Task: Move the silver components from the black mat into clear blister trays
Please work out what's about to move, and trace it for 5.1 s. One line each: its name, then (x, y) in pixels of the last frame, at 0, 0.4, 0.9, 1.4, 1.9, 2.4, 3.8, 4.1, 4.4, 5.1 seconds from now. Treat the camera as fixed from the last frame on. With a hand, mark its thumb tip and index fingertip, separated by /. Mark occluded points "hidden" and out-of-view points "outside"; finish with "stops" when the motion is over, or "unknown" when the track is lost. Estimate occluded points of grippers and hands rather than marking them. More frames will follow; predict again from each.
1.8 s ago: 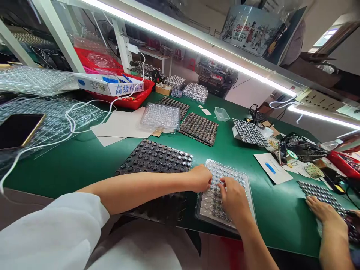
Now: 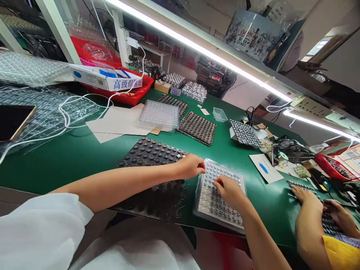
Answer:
left hand: (205, 172)/(203, 173) (206, 184)/(205, 184) (207, 187)/(207, 180) (180, 158)/(180, 156) (180, 153)/(179, 153) (203, 184)/(203, 185) (185, 157)/(185, 156) (185, 158)/(185, 157) (187, 155)/(187, 155) (204, 200)/(205, 200)
right hand: (216, 183)/(217, 188) (213, 189)/(214, 194) (216, 176)/(216, 177) (191, 155)/(192, 157) (204, 158)/(205, 160) (211, 194)/(210, 197) (188, 158)/(190, 160) (197, 160)/(198, 162) (215, 190)/(214, 192) (219, 198)/(219, 197)

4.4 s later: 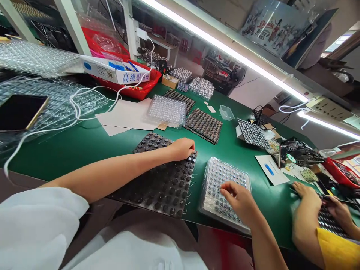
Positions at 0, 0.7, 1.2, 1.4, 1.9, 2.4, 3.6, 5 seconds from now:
black dimpled mat: (157, 174) (157, 174) (157, 174) (157, 174) (157, 174) (157, 174) (153, 180) (159, 164)
left hand: (194, 152)/(194, 153) (210, 198)/(211, 199) (195, 161)/(194, 160) (192, 160)/(190, 157) (192, 159)/(190, 159) (210, 198)/(210, 198) (124, 164)/(126, 157) (116, 150)/(123, 140)
right hand: (222, 189)/(221, 192) (225, 197)/(225, 197) (204, 165)/(202, 164) (195, 161)/(196, 162) (214, 174)/(215, 175) (217, 206)/(216, 211) (181, 203)/(187, 193) (203, 191)/(211, 173)

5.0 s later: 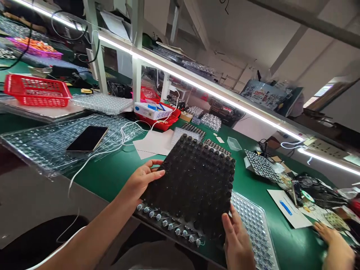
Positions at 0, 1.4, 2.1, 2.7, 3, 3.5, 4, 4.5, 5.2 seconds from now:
black dimpled mat: (191, 184) (216, 154) stops
white paper sheet: (156, 142) (156, 142) (156, 142) (156, 142) (156, 142) (156, 142) (157, 143) (161, 140) (143, 148)
left hand: (166, 170)/(164, 163) (156, 147)/(155, 146) (166, 152)/(167, 153) (168, 146)/(168, 143) (169, 148)/(168, 144) (158, 144)/(157, 140) (153, 147)/(144, 141) (148, 137)/(149, 135) (128, 144)/(129, 140)
right hand: (224, 214)/(228, 199) (231, 155)/(232, 155) (202, 184)/(200, 183) (184, 149)/(184, 149) (184, 149)/(184, 151) (183, 150)/(184, 150) (183, 150)/(183, 151) (185, 149)/(183, 149) (177, 145)/(176, 152)

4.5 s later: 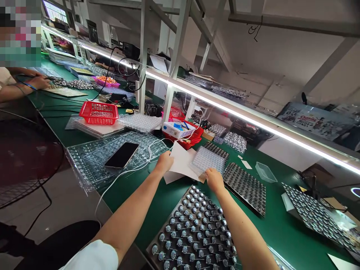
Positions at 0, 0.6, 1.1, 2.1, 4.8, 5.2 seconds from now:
white paper sheet: (184, 162) (168, 173) (184, 172) hidden outside outside
left hand: (172, 158)/(173, 156) (155, 166)/(155, 161) (165, 164)/(162, 159) (232, 223)/(226, 219) (189, 176)/(188, 171) (191, 173)/(189, 169)
right hand: (208, 175)/(206, 174) (201, 171)/(199, 178) (199, 178)/(202, 182) unknown

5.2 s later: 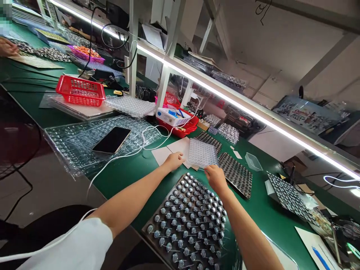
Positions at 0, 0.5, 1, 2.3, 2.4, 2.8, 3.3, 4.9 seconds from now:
clear blister tray: (202, 154) (202, 152) (201, 151) (201, 151) (201, 151) (201, 151) (200, 151) (307, 269)
left hand: (185, 161)/(183, 157) (189, 161)/(187, 159) (189, 158)/(186, 157) (190, 154)/(190, 154) (189, 152)/(189, 153) (189, 153)/(188, 155) (190, 156)/(189, 157) (197, 160)/(194, 158)
right hand: (206, 173)/(204, 172) (199, 162)/(198, 164) (198, 160)/(197, 163) (203, 155)/(201, 157) (202, 156)/(200, 158) (201, 159)/(199, 161) (200, 162)/(198, 164) outside

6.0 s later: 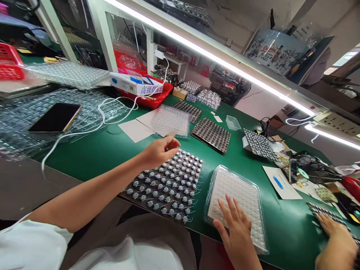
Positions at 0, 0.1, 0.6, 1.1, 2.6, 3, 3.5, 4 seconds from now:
left hand: (179, 150)/(178, 147) (174, 145)/(174, 143) (159, 140)/(162, 138) (163, 141)/(163, 141) (250, 179)/(247, 178) (253, 188)/(252, 188) (250, 190)/(250, 188) (241, 182)/(241, 175)
right hand: (217, 221)/(218, 203) (218, 222)/(218, 202) (183, 158)/(181, 156) (164, 142)/(166, 143) (255, 189)/(251, 183) (263, 190)/(260, 190) (269, 203)/(265, 202) (258, 194)/(256, 191)

